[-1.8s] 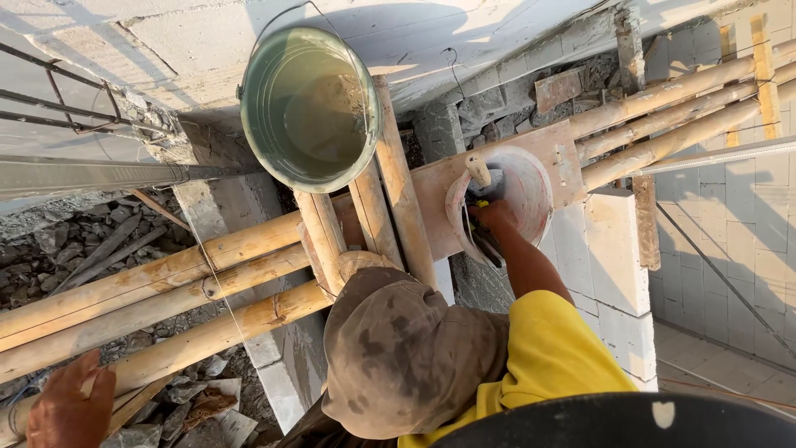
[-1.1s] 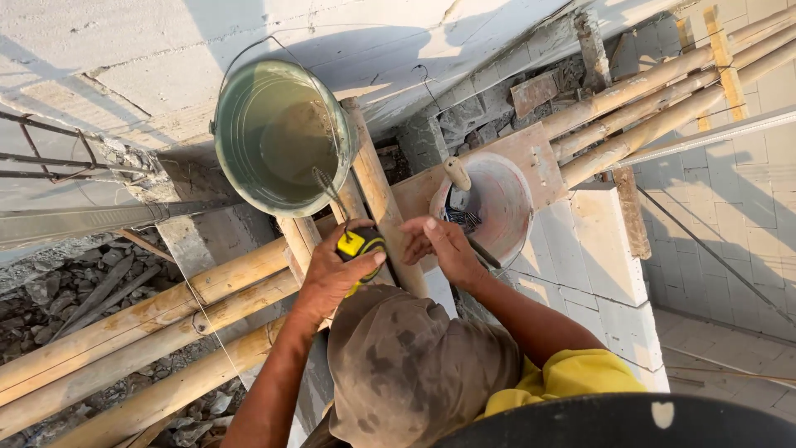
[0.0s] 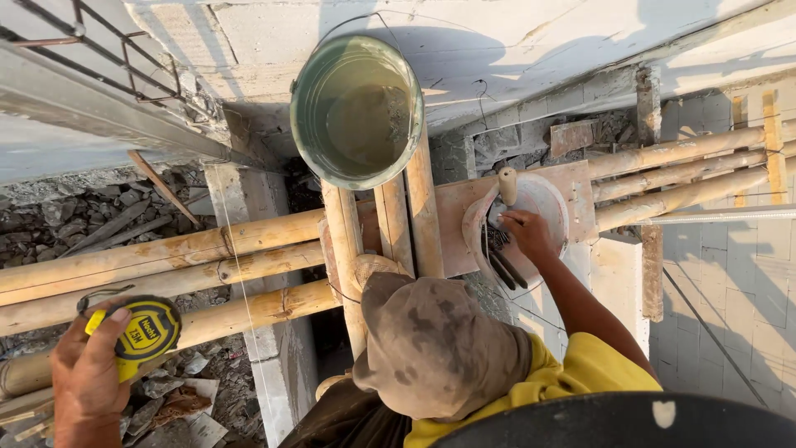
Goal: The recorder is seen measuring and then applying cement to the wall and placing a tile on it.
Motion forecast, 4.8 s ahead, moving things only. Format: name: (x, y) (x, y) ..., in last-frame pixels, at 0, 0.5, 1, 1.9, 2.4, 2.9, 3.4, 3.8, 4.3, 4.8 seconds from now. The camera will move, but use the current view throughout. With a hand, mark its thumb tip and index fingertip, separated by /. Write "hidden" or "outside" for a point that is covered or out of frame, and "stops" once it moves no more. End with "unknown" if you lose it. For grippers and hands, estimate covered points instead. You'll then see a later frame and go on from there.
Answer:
yellow and black tape measure: (142, 331) (180, 237) (237, 248) (237, 230) (265, 254) (283, 264) (296, 273) (275, 291) (254, 291) (268, 272)
blue marker pen with white end: (507, 219) (319, 256) (256, 235) (229, 184) (218, 207) (232, 216) (251, 197) (280, 248) (281, 257) (307, 207)
small white marker cap: hidden hidden hidden hidden (256, 246) (260, 252) (286, 266) (271, 274) hidden hidden
left hand: (126, 315)/(129, 304) (125, 246)/(123, 220) (211, 260)/(171, 250) (242, 253)/(189, 211) (256, 242)/(260, 229) (279, 254)/(282, 242) (298, 272)/(292, 258) (278, 285)/(264, 274) (278, 274)/(276, 268) (292, 279)/(243, 234)
right hand: (503, 221)/(504, 215) (318, 267)/(271, 251) (247, 265)/(236, 233) (245, 210)/(231, 195) (178, 171)/(187, 191) (209, 224)/(210, 225) (241, 196)/(246, 195) (294, 240)/(271, 234) (288, 243)/(275, 239) (309, 229)/(304, 218)

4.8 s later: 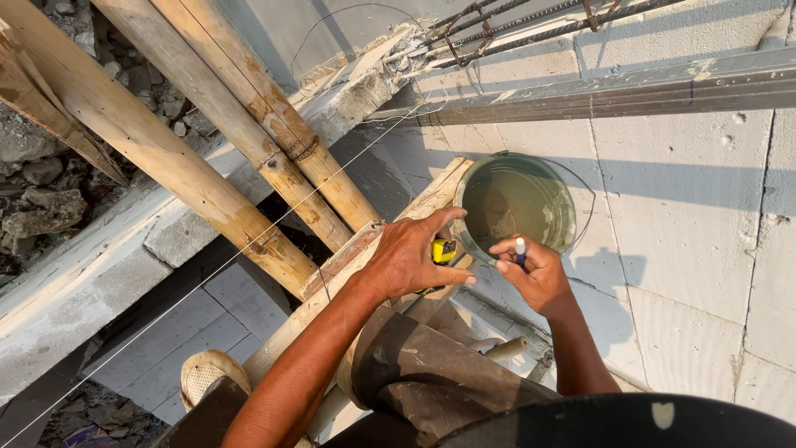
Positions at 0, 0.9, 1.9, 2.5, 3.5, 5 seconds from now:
yellow and black tape measure: (442, 254) (406, 202) (428, 156) (429, 135) (430, 135) (446, 135)
blue marker pen with white end: (520, 253) (706, 204) (706, 185) (681, 170) (690, 177) (482, 82)
left hand: (469, 285)/(462, 212) (439, 196)/(434, 182) (456, 131)/(445, 133) (466, 125)/(448, 131) stops
right hand: (498, 264)/(493, 250) (634, 179)/(646, 173) (677, 122)/(701, 137) (661, 116)/(655, 141) (654, 125)/(680, 138) (476, 109)/(474, 102)

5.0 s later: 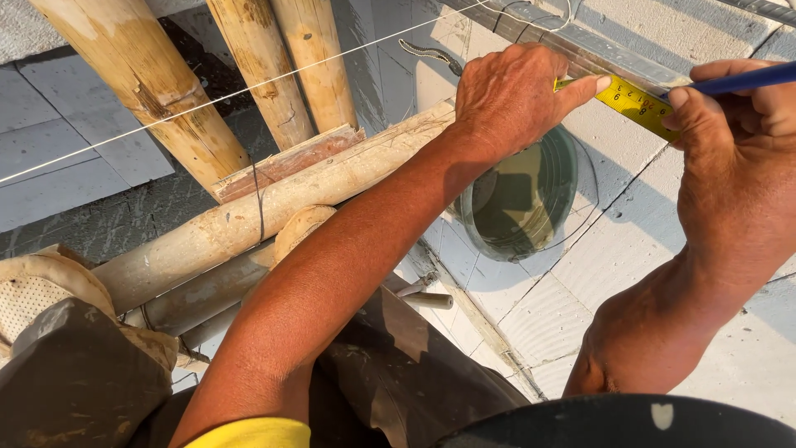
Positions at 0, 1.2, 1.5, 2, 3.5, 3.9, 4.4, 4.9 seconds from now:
yellow and black tape measure: (555, 88) (554, 86) (554, 86) (481, 166) (430, 213) (424, 214) (419, 215) (432, 212)
blue marker pen with white end: (744, 81) (750, 72) (739, 73) (788, 172) (739, 112) (726, 115) (766, 357) outside
left hand: (603, 93)/(556, 89) (603, 94)/(553, 92) (602, 93)/(552, 93) (524, 182)/(495, 164) (483, 226)/(456, 205) (480, 226)/(455, 206) (473, 224)/(445, 208) (488, 205)/(470, 193)
right hand: (689, 114)/(697, 101) (682, 105)/(693, 87) (675, 105)/(685, 92) (787, 195)/(789, 171) (673, 125)/(674, 123) (670, 126)/(681, 126) (770, 381)/(773, 348) outside

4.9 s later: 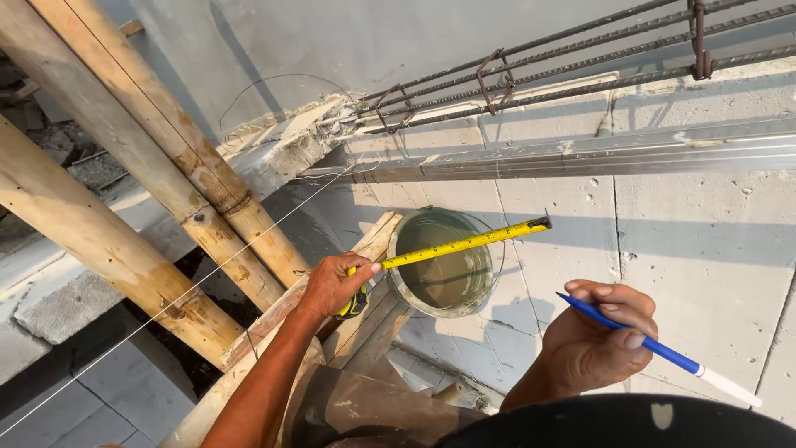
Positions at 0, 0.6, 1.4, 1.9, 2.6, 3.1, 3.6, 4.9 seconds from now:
yellow and black tape measure: (351, 294) (397, 268) (410, 310) (324, 281) (382, 276) (387, 228) (398, 223) (332, 229)
blue marker pen with white end: (657, 348) (735, 375) (717, 358) (641, 313) (623, 243) (598, 206) (584, 205) (453, 186)
left hand: (379, 271)/(374, 272) (427, 239)/(422, 238) (440, 268)/(433, 272) (322, 221)/(338, 231) (419, 250)/(411, 249) (414, 195)/(394, 198) (424, 189)/(406, 196) (332, 197)/(326, 209)
right hand: (640, 335)/(603, 313) (687, 331)/(688, 315) (698, 343)/(653, 304) (615, 299)/(580, 293) (581, 222)/(572, 213) (564, 186)/(549, 182) (561, 177)/(546, 181) (424, 177)/(420, 191)

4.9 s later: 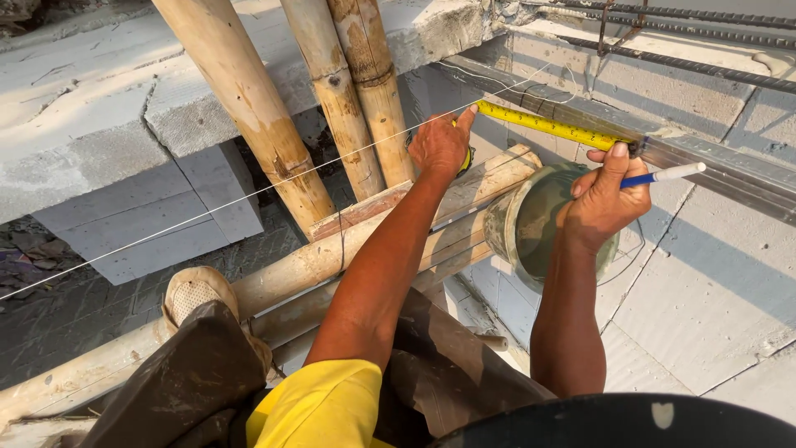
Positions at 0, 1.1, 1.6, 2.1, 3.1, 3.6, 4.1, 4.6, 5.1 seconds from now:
yellow and black tape measure: (461, 152) (483, 126) (448, 174) (468, 226) (459, 241) (496, 273) (499, 270) (472, 246) (459, 259)
blue marker pen with white end: (654, 177) (649, 175) (637, 190) (576, 204) (542, 267) (620, 296) (608, 290) (507, 244) (474, 247)
small white marker cap: hidden hidden hidden hidden (488, 192) (525, 224) (527, 222) (492, 195) (492, 215)
left hand: (474, 109)/(458, 119) (499, 88)/(480, 112) (478, 140)/(456, 145) (514, 212)/(503, 173) (498, 194)/(492, 200) (531, 221)/(535, 225) (534, 221)/(537, 222) (503, 200)/(499, 203) (501, 231)/(490, 234)
right hand: (621, 148)/(600, 161) (622, 143)/(597, 155) (621, 163)/(598, 174) (564, 218)/(545, 214) (546, 268)/(533, 257) (646, 323)/(643, 298) (631, 313)/(629, 291) (508, 262)/(512, 257) (479, 255)/(464, 254)

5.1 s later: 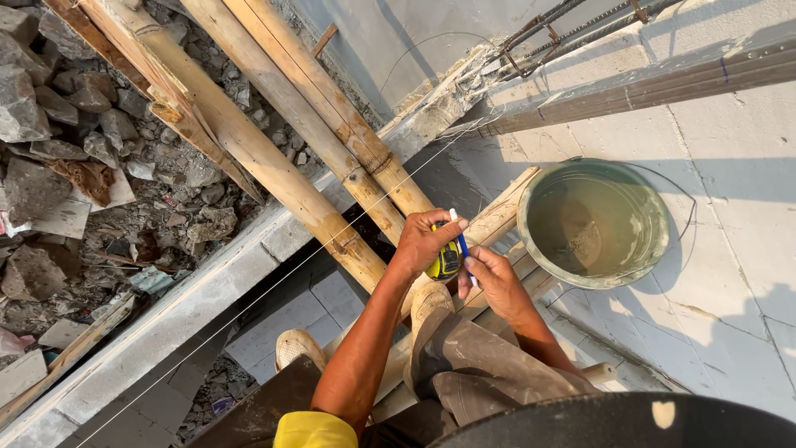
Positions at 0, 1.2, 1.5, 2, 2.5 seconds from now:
yellow and black tape measure: (444, 259) (563, 428) (542, 414) (522, 405) (522, 405)
blue marker pen with white end: (464, 250) (581, 432) (559, 423) (529, 412) (524, 392)
left hand: (465, 225)/(463, 233) (380, 252)/(383, 214) (233, 180)/(230, 155) (226, 218)/(215, 208) (292, 230)/(286, 219)
right hand: (473, 257)/(463, 261) (558, 432)/(582, 424) (534, 415)/(557, 419) (526, 411)/(532, 405) (591, 381)/(571, 373)

